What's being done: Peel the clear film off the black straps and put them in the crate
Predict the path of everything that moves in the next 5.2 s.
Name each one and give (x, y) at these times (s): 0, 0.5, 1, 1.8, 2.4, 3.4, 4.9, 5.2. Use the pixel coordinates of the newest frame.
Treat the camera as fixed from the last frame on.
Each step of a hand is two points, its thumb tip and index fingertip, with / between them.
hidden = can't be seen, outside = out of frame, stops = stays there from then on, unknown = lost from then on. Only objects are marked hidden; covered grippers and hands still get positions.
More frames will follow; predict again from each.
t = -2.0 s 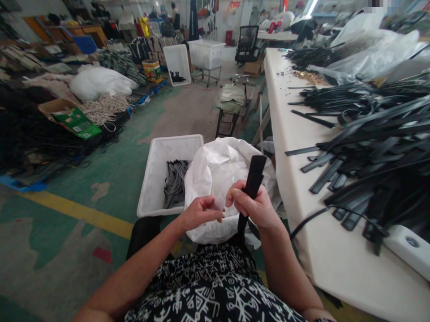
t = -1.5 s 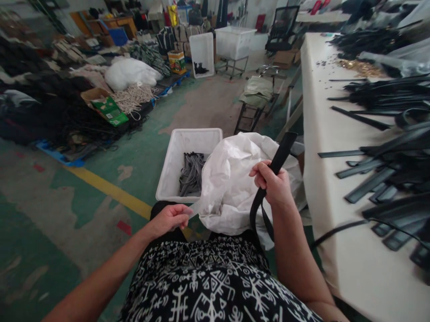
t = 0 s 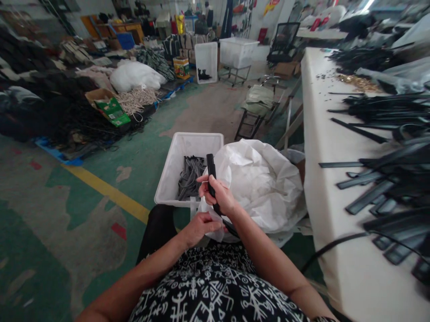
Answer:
black strap: (214, 192) (210, 199) (216, 195) (206, 202) (211, 193) (200, 214) (196, 193) (202, 201)
bunch of black straps: (214, 190) (210, 197) (225, 198) (208, 203) (212, 195) (206, 218) (212, 201) (216, 205)
clear film sleeve: (205, 213) (206, 212) (181, 197) (190, 197) (189, 196) (182, 191) (174, 172) (185, 183)
left hand: (222, 225)/(224, 227) (218, 223)/(221, 225) (178, 191)/(179, 191) (194, 196)/(194, 196) (194, 197)/(194, 199) (184, 193)/(185, 195) (196, 194)/(196, 196) (195, 191)/(194, 192)
right hand: (210, 176)/(199, 180) (210, 201)/(204, 206) (217, 197)/(221, 211) (205, 204)/(203, 202) (209, 199)/(206, 208) (204, 224)/(207, 236) (209, 205)/(213, 213) (211, 207)/(214, 216)

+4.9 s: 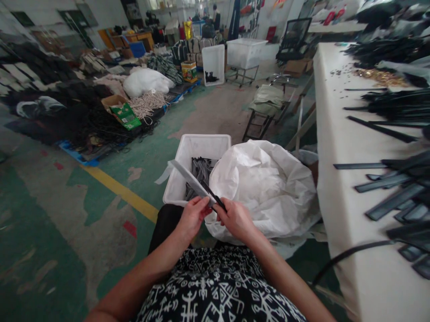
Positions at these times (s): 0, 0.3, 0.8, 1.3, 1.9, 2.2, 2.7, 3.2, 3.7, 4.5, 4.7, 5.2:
black strap: (204, 194) (209, 202) (212, 202) (210, 205) (208, 201) (208, 162) hidden hidden hidden hidden hidden hidden
bunch of black straps: (219, 202) (223, 206) (221, 203) (226, 209) (252, 203) (268, 205) (263, 202) (287, 198) (285, 201) (257, 196) (253, 195) (246, 192)
clear film sleeve: (183, 173) (193, 184) (200, 189) (197, 190) (206, 190) (211, 150) hidden hidden hidden hidden hidden hidden
clear film sleeve: hidden hidden hidden hidden hidden hidden hidden hidden hidden hidden (209, 186) (195, 191)
left hand: (204, 195)/(203, 196) (202, 192)/(202, 193) (207, 196)/(207, 198) (204, 195)/(203, 196) (211, 189)/(210, 192) (211, 154)/(211, 158) (216, 212)/(219, 208) outside/(229, 276) (241, 203)/(239, 202) (189, 203)/(188, 185) (207, 205)/(206, 182) (184, 205)/(187, 205)
right hand: (217, 206)/(220, 214) (218, 208)/(222, 217) (218, 207)/(220, 216) (220, 212)/(221, 221) (245, 195)/(239, 197) (264, 184)/(260, 186) (253, 186)/(253, 191) (271, 179)/(270, 186) (266, 190)/(271, 205) (234, 173)/(239, 184) (227, 174)/(232, 184) (227, 168)/(230, 176)

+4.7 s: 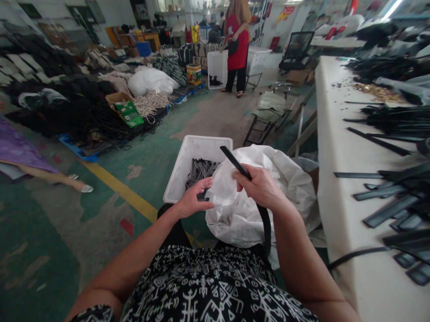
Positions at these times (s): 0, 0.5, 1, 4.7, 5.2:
bunch of black straps: (259, 197) (251, 193) (238, 185) hidden hidden
clear film sleeve: (216, 186) (200, 191) hidden hidden hidden
left hand: (211, 205)/(211, 183) (189, 204)/(191, 204) (199, 224)/(197, 229) unknown
right hand: (234, 175)/(238, 186) (234, 169)/(235, 178) (221, 168)/(223, 177) unknown

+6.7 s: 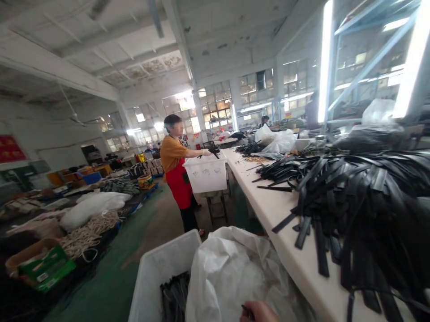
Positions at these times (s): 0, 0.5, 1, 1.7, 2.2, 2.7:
bunch of black straps: hidden hidden outside (250, 282) (220, 303) outside

